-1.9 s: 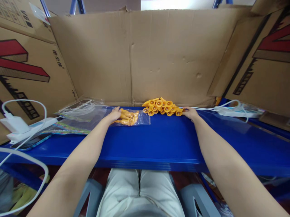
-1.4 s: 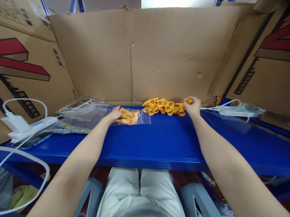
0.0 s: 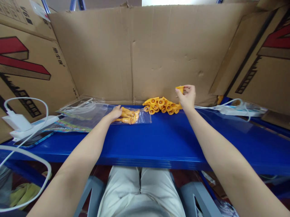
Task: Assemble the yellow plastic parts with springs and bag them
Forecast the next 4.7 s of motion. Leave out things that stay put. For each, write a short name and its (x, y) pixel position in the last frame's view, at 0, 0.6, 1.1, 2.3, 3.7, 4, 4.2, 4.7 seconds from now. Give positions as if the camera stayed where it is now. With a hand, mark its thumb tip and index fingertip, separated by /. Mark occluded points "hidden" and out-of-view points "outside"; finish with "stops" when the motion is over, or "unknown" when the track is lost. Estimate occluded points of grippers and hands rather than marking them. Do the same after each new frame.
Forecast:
yellow plastic hammer-shaped part: (181, 90) (151, 119) (150, 114) (140, 117) (135, 120) hidden hidden hidden
right hand: (175, 89)/(181, 85) (151, 117)/(150, 116) (153, 117)/(153, 118) (143, 114)/(143, 111) (138, 117)/(141, 114) (136, 118)/(140, 116) (138, 120)/(142, 120) (144, 124)/(143, 121)

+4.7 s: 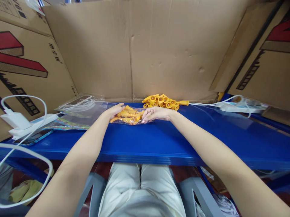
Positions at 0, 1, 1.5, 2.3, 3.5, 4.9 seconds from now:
clear bag filled with yellow parts: (129, 116) (129, 116) (126, 118) (131, 126) (136, 124) (134, 122)
right hand: (144, 121)/(143, 118) (141, 115)/(145, 120) (144, 120)/(144, 120) (147, 111)/(151, 115) (151, 110)/(149, 108) (137, 111)/(135, 111)

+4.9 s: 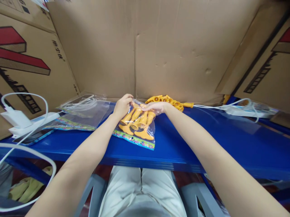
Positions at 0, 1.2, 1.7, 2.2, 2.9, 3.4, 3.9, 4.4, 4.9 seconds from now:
clear bag filled with yellow parts: (137, 124) (209, 107) (207, 107) (204, 106) (203, 108) stops
yellow plastic hammer-shaped part: (187, 105) (187, 105) (187, 105) (187, 105) (187, 105) (187, 105) (187, 105) (181, 103) (182, 98)
left hand: (128, 103)/(132, 106) (125, 106)/(128, 108) (125, 106)/(129, 109) (125, 106)/(129, 109) (126, 106)/(129, 109) (126, 107)/(129, 109) (127, 107)/(131, 110) (113, 110)/(106, 102) (110, 111)/(105, 106)
right hand: (140, 112)/(138, 112) (202, 106)/(209, 107) unknown

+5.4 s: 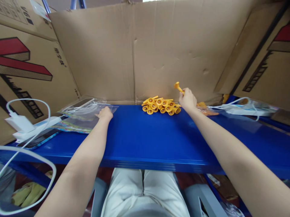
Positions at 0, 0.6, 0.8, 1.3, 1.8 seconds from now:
yellow plastic hammer-shaped part: (181, 90) (175, 96) (172, 98) stops
clear bag with colorful header: (86, 118) (86, 116) (83, 116) (83, 115) (120, 106)
left hand: (116, 111)/(112, 109) (111, 113)/(108, 110) (110, 113)/(108, 110) (107, 110)/(109, 106) (130, 112)/(142, 110)
right hand: (181, 93)/(181, 91) (176, 100)/(174, 99) (173, 101)/(172, 100) stops

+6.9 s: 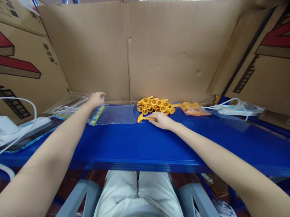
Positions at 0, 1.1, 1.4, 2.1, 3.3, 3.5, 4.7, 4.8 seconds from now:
yellow plastic hammer-shaped part: (147, 119) (146, 119) (144, 119) (138, 117) (132, 119) (133, 113) (124, 118) (124, 118)
clear bag with colorful header: (114, 115) (111, 119) (111, 118) (121, 115) (131, 118) (139, 114) (131, 116) (126, 115)
right hand: (149, 120)/(144, 118) (153, 122)/(153, 121) (152, 122)/(151, 120) (142, 120)/(138, 116) (140, 122)/(137, 115) (140, 117)/(137, 110) (140, 121)/(136, 116) (141, 119)/(136, 117)

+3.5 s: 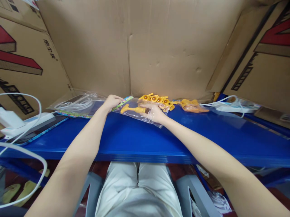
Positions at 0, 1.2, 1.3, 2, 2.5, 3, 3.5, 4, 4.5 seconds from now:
yellow plastic hammer-shaped part: (133, 109) (124, 115) stops
clear bag with colorful header: (139, 111) (131, 112) (126, 111) (130, 114) stops
yellow plastic hammer-shaped part: hidden hidden hidden (169, 104) (170, 106) (171, 101) (174, 95) (157, 104) (145, 109)
right hand: (140, 113)/(137, 106) (140, 117)/(136, 112) (141, 115)/(137, 113) (169, 104)/(167, 103) (166, 109)/(168, 108) (170, 103)/(171, 101) (175, 95)/(175, 89) (161, 96)/(160, 97) (148, 104)/(149, 104)

